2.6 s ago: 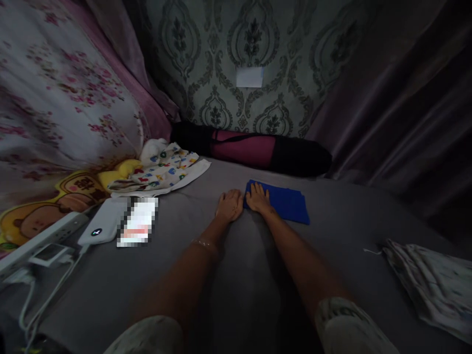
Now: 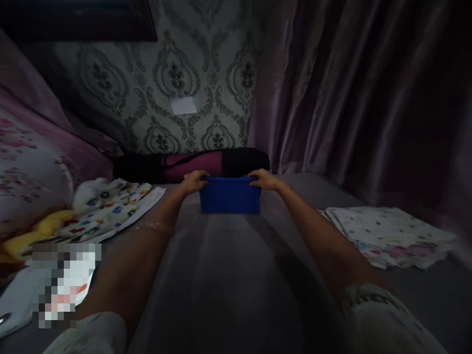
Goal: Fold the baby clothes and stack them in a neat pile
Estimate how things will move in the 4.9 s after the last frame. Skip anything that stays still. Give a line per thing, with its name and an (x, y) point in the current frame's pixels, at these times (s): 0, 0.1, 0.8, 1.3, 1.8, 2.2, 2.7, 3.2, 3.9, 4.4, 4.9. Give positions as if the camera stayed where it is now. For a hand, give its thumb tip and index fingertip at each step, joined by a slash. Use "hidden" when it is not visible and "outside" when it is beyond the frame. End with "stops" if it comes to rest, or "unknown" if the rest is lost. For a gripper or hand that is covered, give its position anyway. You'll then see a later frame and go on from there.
folded blue garment: (230, 194) (230, 187) (233, 223) stops
left hand: (207, 182)/(210, 177) (205, 179)/(209, 175) (200, 238)/(209, 232) (228, 226)/(221, 215) (230, 230)/(223, 213) (232, 224)/(227, 213) (229, 212)/(229, 204) (229, 213)/(226, 204) (220, 213)/(213, 205) (217, 217)/(208, 208) (227, 227)/(215, 216)
right hand: (251, 184)/(245, 178) (255, 182)/(247, 178) (263, 231)/(250, 230) (233, 226)/(235, 214) (233, 224)/(236, 214) (234, 220)/(235, 210) (232, 212)/(230, 203) (233, 211)/(232, 203) (246, 207)/(253, 200) (245, 213)/(251, 203) (232, 224)/(237, 213)

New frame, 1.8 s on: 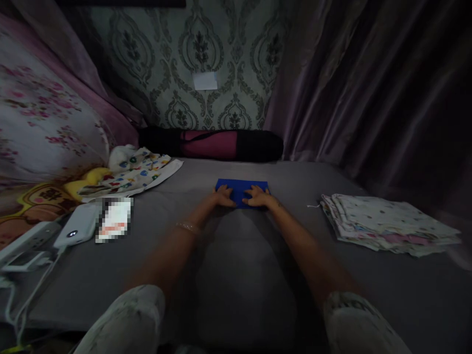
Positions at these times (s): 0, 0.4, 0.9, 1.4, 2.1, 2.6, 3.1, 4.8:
left hand: (239, 203)/(234, 189) (241, 198)/(237, 189) (239, 187)/(240, 181) (239, 189)/(237, 182) (231, 188)/(225, 181) (228, 190)/(221, 182) (236, 200)/(227, 189) (237, 199)/(229, 191)
right hand: (242, 198)/(245, 190) (244, 195)/(245, 187) (242, 187)/(241, 180) (244, 188)/(243, 181) (256, 185)/(262, 181) (254, 190)/(260, 183) (242, 198)/(247, 190) (247, 192)/(251, 185)

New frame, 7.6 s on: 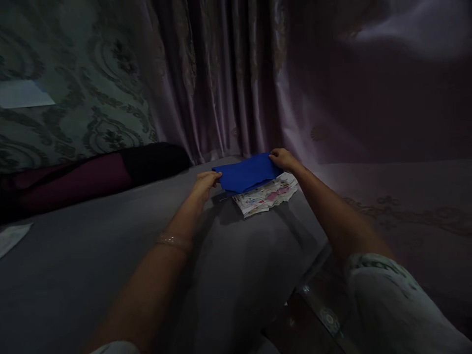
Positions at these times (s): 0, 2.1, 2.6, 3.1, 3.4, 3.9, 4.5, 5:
folded blue garment: (247, 173) (260, 187) (190, 202) stops
right hand: (270, 156)/(269, 157) (245, 182)/(247, 177) (237, 191)/(236, 184) (179, 215)/(179, 211) (143, 240)/(147, 229) (142, 245)/(147, 232) stops

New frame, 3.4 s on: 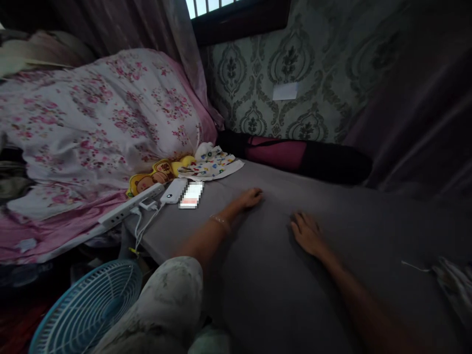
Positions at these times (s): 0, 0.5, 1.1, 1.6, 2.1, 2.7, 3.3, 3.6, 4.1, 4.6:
white baby shirt with colorful letters: (215, 163) (215, 163) (215, 163) (238, 163) (281, 200) (280, 212) (313, 201) (313, 234) (315, 249) (328, 256)
left hand: (262, 197)/(263, 195) (197, 168)/(198, 165) (201, 168)/(198, 162) (245, 149)/(247, 152) (298, 175)/(294, 180) (299, 189)/(301, 186) (269, 179)/(270, 168) (274, 185)/(279, 180) (294, 195)/(297, 191) (298, 193)/(296, 196)
right hand: (293, 223)/(294, 216) (290, 225)/(292, 217) (290, 225)/(291, 218) (289, 225)/(291, 218) (307, 210)/(309, 195) (304, 214)/(301, 205) (360, 207)/(348, 199) (335, 253)/(341, 267) (325, 203)/(316, 193) (341, 210)/(335, 208)

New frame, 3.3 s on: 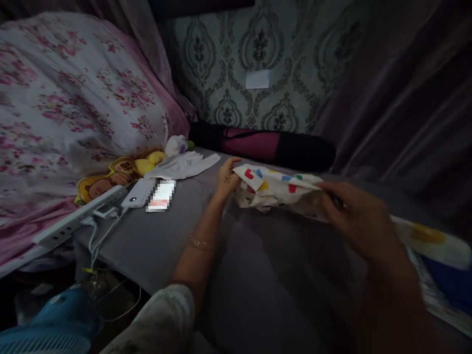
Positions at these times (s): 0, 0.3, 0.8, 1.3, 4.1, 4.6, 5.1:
white baby shirt with colorful letters: (284, 192) (284, 223) (286, 238) (298, 242) (287, 146) (286, 157) (293, 143)
left hand: (242, 172)/(243, 161) (247, 179)/(252, 173) (265, 188)/(267, 184) (268, 185)/(268, 188) unknown
right hand: (321, 196)/(312, 188) (301, 241)/(307, 252) (293, 193)/(285, 184) (307, 199)/(303, 197) (371, 98)/(360, 108) (369, 103)/(360, 102) (456, 74)/(436, 80)

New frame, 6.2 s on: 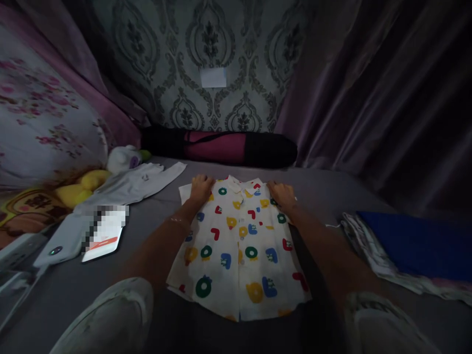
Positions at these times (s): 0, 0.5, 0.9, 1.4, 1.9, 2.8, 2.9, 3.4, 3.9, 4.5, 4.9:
white baby shirt with colorful letters: (239, 242) (242, 228) (241, 225) (240, 226) (242, 229) (239, 218) stops
left hand: (214, 182)/(213, 183) (220, 176)/(216, 178) (202, 179)/(195, 183) (196, 180)/(192, 178) (238, 177)/(237, 180) unknown
right hand: (272, 187)/(270, 187) (271, 181)/(270, 181) (289, 187)/(291, 190) (299, 188)/(296, 187) (256, 181)/(257, 180) (288, 199)/(284, 202) (292, 220)/(292, 228) (291, 247)/(304, 262) (281, 227)/(283, 222) (258, 225)/(261, 211) (262, 201)/(267, 193)

